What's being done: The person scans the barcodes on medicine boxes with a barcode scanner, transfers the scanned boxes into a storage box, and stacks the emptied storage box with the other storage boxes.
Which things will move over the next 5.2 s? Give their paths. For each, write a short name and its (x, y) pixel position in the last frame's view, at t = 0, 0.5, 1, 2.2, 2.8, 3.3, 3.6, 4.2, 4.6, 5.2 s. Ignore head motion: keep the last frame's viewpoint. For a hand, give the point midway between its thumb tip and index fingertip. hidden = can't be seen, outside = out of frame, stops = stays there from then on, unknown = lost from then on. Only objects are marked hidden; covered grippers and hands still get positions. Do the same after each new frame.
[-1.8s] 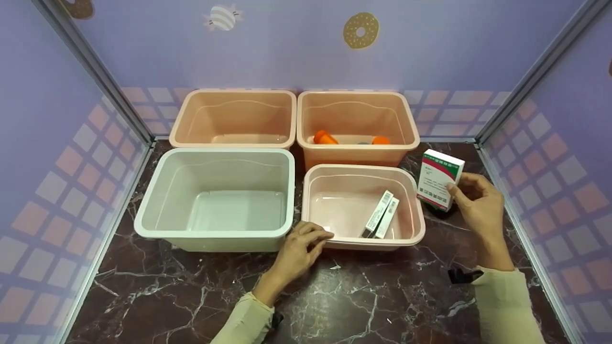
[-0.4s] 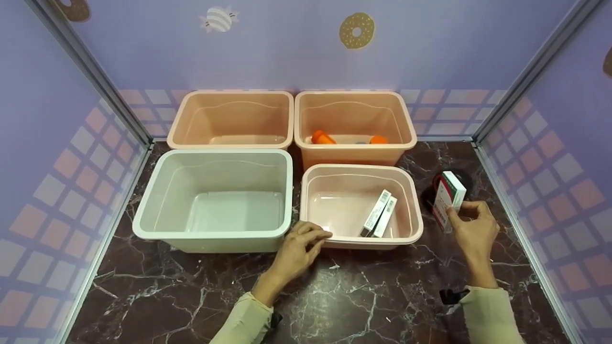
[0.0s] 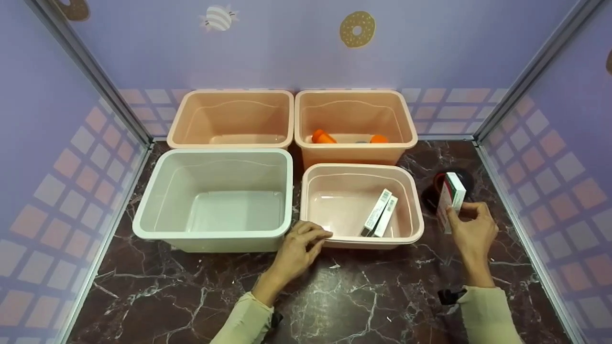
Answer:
white medicine box with green and red stripes: (451, 200) (453, 197) (450, 202) (457, 190) (458, 189) (462, 189) (460, 189) (450, 195) (447, 199) (443, 201)
right hand: (452, 203) (452, 199) (449, 203) (454, 193) (455, 190) (461, 190) (459, 191) (449, 198) (445, 202) (440, 204)

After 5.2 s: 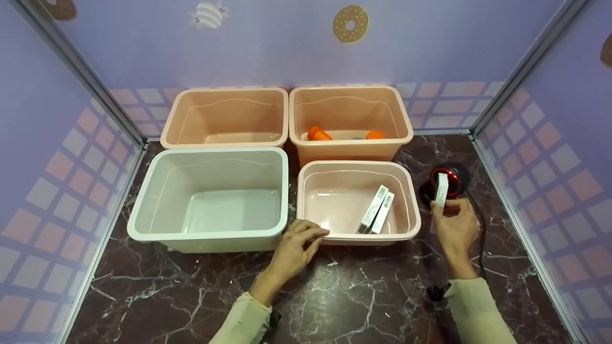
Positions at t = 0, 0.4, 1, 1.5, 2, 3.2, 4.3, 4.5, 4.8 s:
white medicine box with green and red stripes: (440, 196) (437, 197) (435, 193) (436, 184) (437, 176) (420, 160) (382, 147) (374, 146) (363, 143)
right hand: (436, 199) (434, 200) (435, 195) (435, 186) (439, 176) (426, 155) (389, 140) (382, 139) (371, 136)

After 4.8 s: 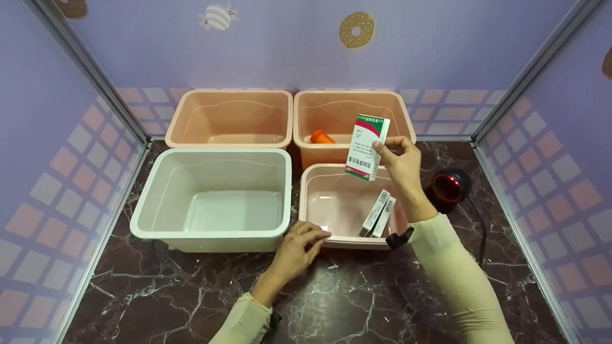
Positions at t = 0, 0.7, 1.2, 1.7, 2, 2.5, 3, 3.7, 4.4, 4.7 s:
white medicine box with green and red stripes: (366, 147) (343, 133) (328, 127) (312, 122) (304, 120) (297, 119) (295, 118) (286, 119) (286, 124) (273, 130)
right hand: (375, 140) (352, 130) (337, 124) (320, 120) (312, 118) (303, 118) (299, 116) (293, 116) stops

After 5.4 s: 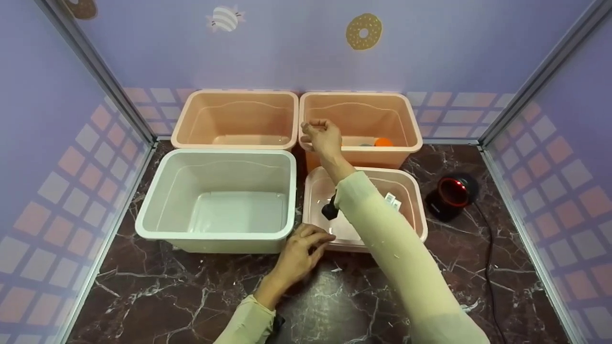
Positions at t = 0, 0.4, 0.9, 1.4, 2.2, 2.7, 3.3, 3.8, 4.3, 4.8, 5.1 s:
white medicine box with blue picture: (389, 198) (389, 198) (389, 198) (389, 198) (389, 198) (389, 198) (389, 198) (389, 198) (389, 198) (380, 217) (378, 219)
right hand: (302, 121) (305, 124) (313, 128) (326, 134) (344, 148) (353, 157) (360, 185) (367, 194) (375, 203) (377, 208) (377, 210)

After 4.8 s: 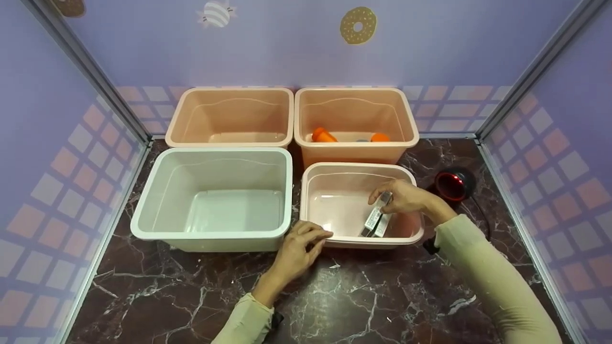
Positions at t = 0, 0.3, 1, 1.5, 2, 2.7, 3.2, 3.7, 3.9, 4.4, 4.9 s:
white medicine box with blue picture: (377, 213) (375, 215) (370, 215) (366, 207) (364, 199) (370, 186) (381, 178) (394, 175) (400, 174) (414, 173) (427, 173)
right hand: (374, 204) (374, 205) (373, 203) (371, 197) (371, 191) (377, 179) (389, 170) (405, 165) (410, 165) (424, 167) (437, 168)

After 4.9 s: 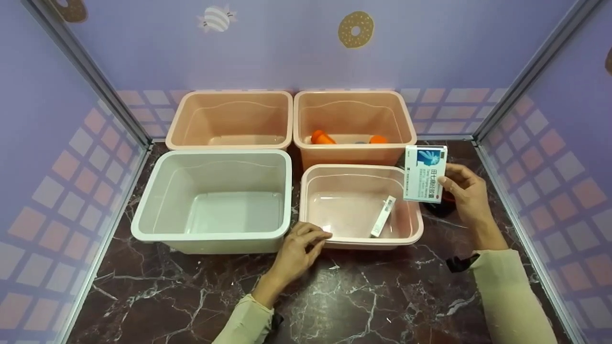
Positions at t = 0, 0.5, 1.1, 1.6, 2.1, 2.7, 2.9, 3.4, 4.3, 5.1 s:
white medicine box with blue picture: (425, 174) (435, 176) (448, 177) (454, 186) (448, 195) (452, 197) (451, 197) (452, 189) (434, 174) (396, 163)
right hand: (435, 169) (444, 172) (457, 177) (462, 186) (452, 198) (452, 204) (451, 204) (455, 196) (438, 179) (401, 169)

